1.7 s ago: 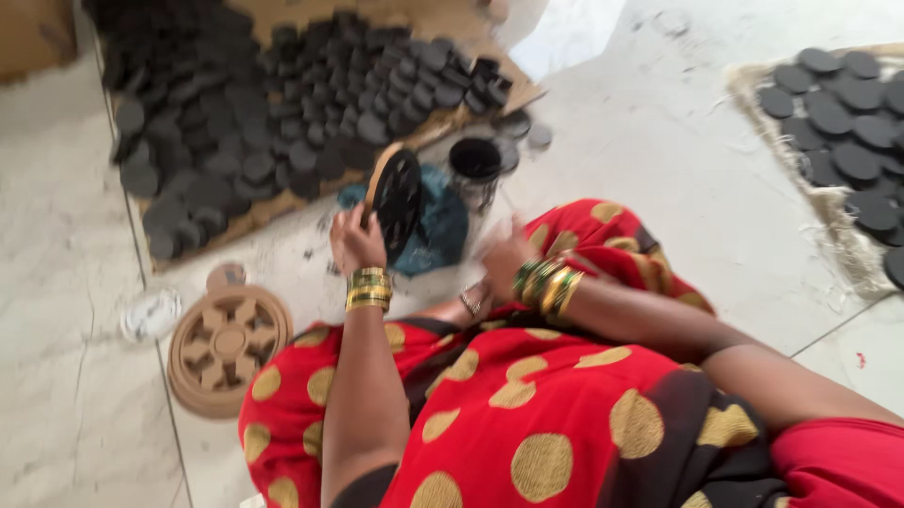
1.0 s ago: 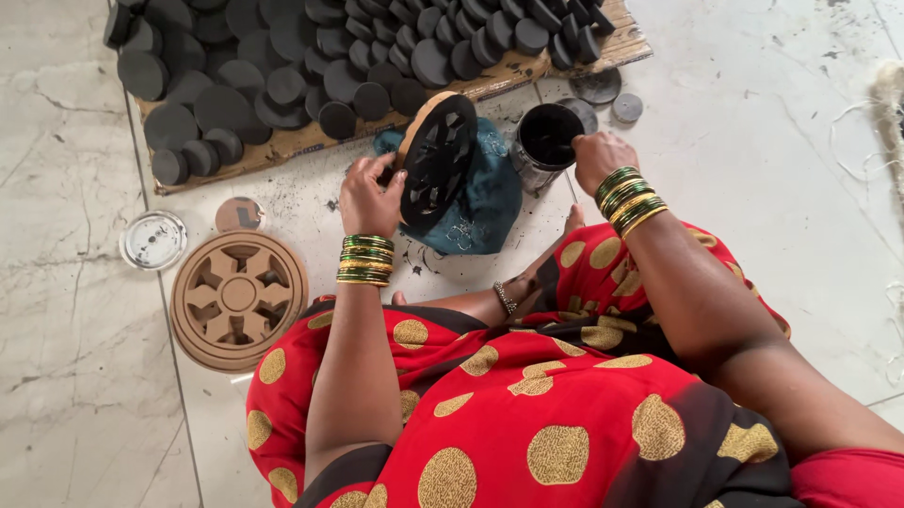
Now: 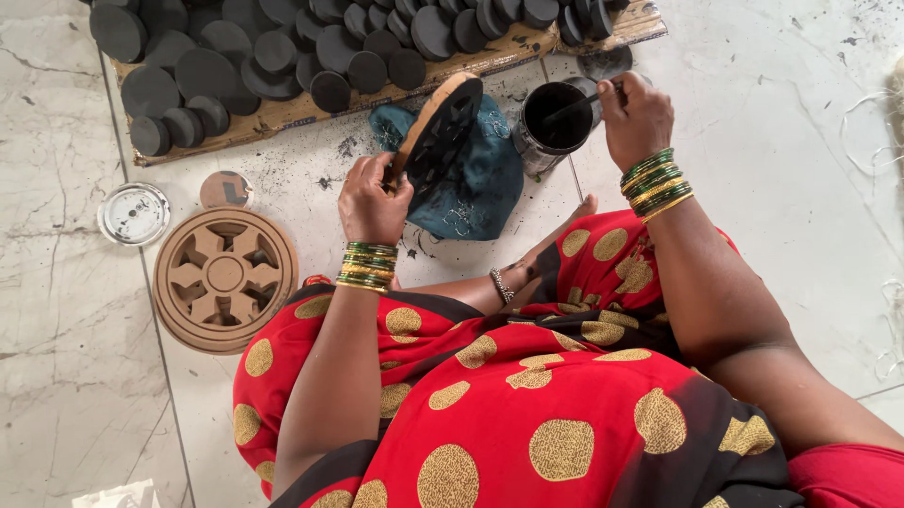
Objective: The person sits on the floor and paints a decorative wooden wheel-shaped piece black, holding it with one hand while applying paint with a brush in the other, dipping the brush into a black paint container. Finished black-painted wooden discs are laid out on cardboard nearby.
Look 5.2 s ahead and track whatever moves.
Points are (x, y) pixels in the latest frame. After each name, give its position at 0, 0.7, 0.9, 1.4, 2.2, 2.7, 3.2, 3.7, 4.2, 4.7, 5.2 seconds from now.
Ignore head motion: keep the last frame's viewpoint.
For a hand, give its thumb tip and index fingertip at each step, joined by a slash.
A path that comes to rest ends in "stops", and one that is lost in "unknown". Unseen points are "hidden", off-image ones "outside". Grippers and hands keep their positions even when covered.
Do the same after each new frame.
thin black paintbrush: (576, 106) (587, 105) (582, 134) (581, 131) (474, 174) (459, 180) (451, 187) (449, 182) (456, 181) (460, 182) (461, 189)
left hand: (400, 176)/(389, 155) (397, 172)/(385, 152) (395, 169)/(382, 150) (395, 169)/(379, 148) (395, 170)/(378, 147) (393, 172)/(378, 148) (393, 169)/(379, 145) (393, 168)/(378, 145) (388, 168)/(373, 144) stops
right hand: (600, 83)/(606, 96) (621, 94)/(620, 98) (616, 137)/(611, 127) (616, 140)/(618, 136) (515, 183)/(514, 176) (486, 202)/(480, 178) (475, 210)/(458, 187) (487, 216)/(467, 187) (491, 207)/(477, 186) (483, 201)/(477, 183) (481, 202)/(476, 189)

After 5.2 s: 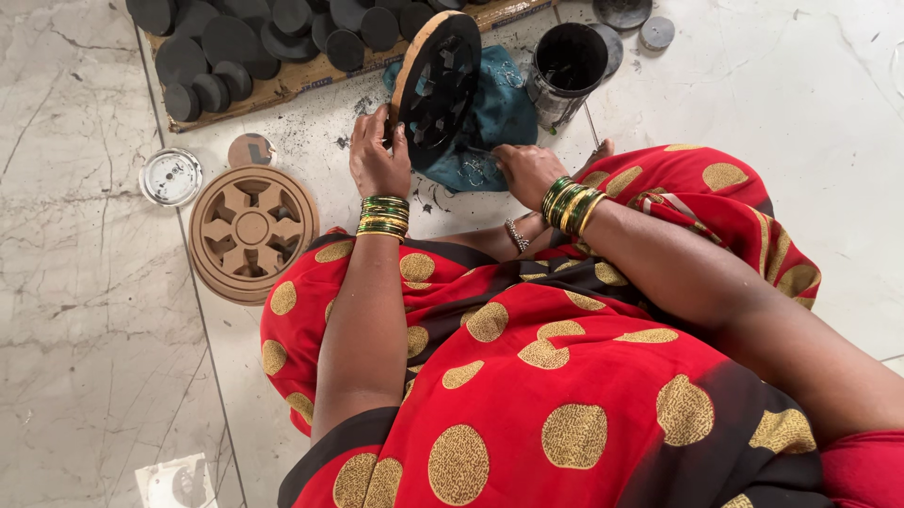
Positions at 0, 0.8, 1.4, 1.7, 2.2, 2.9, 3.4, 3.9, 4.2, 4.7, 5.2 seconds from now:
thin black paintbrush: (477, 150) (444, 156) (450, 154) (448, 142) (450, 154) (461, 131) (456, 139) (461, 138) (452, 139) (453, 136) (463, 133)
right hand: (497, 162)/(492, 150) (482, 185)/(465, 162) (490, 177)/(470, 162) (489, 171)/(467, 151) (489, 179)/(470, 162) (503, 156)/(487, 135) (503, 163)/(488, 136) (495, 161)/(492, 142) (484, 165)/(476, 147) (484, 172)/(473, 154) (510, 166)/(490, 136)

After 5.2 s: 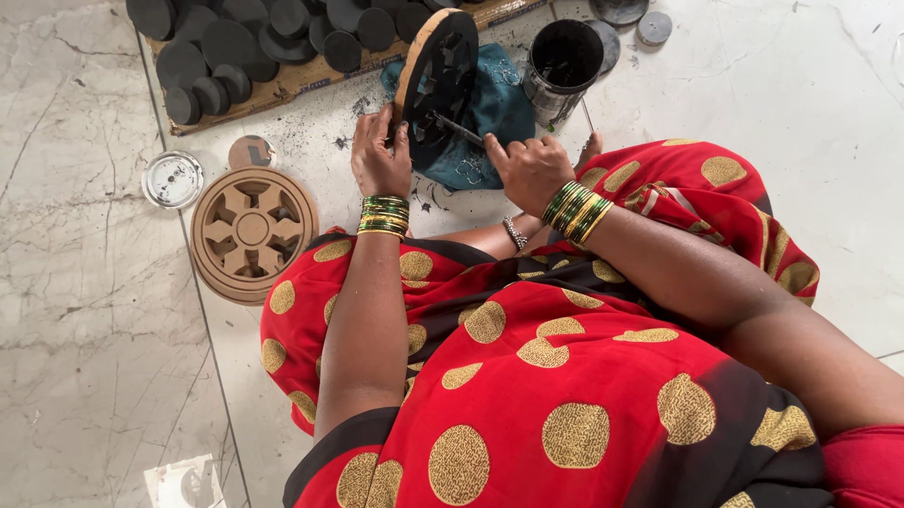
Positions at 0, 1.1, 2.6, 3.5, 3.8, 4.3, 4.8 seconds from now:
black-painted wooden wheel with cutouts: (436, 89) (432, 87) (424, 92) (419, 97) (416, 98) (427, 100) (430, 100)
thin black paintbrush: (462, 131) (467, 96) (469, 86) (494, 64) (460, 96) (454, 95) (469, 79)
left hand: (403, 124)/(391, 100) (398, 129)/(384, 105) (390, 130)/(376, 109) (378, 132)/(364, 110) (376, 130)/(362, 109) (387, 134)/(374, 111) (391, 135)/(380, 111)
right hand: (509, 164)/(488, 135) (513, 132)/(500, 104) (488, 109)/(486, 86) (519, 75)/(528, 86) (485, 114)/(495, 108) (483, 136)/(471, 109) (494, 109)/(489, 90)

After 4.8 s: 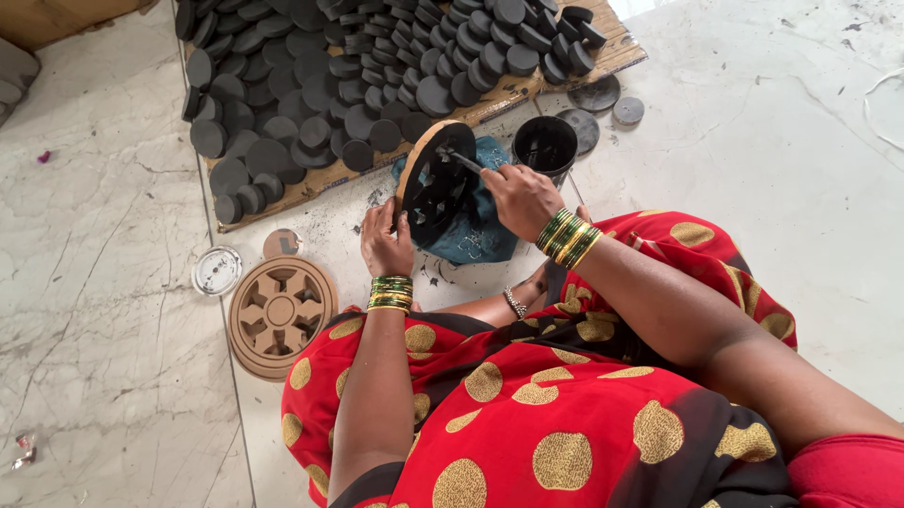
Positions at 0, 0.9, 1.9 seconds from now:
thin black paintbrush: (468, 164) (476, 150) (490, 168)
right hand: (492, 187)/(487, 171) (499, 171)/(498, 157) (503, 184)/(504, 186)

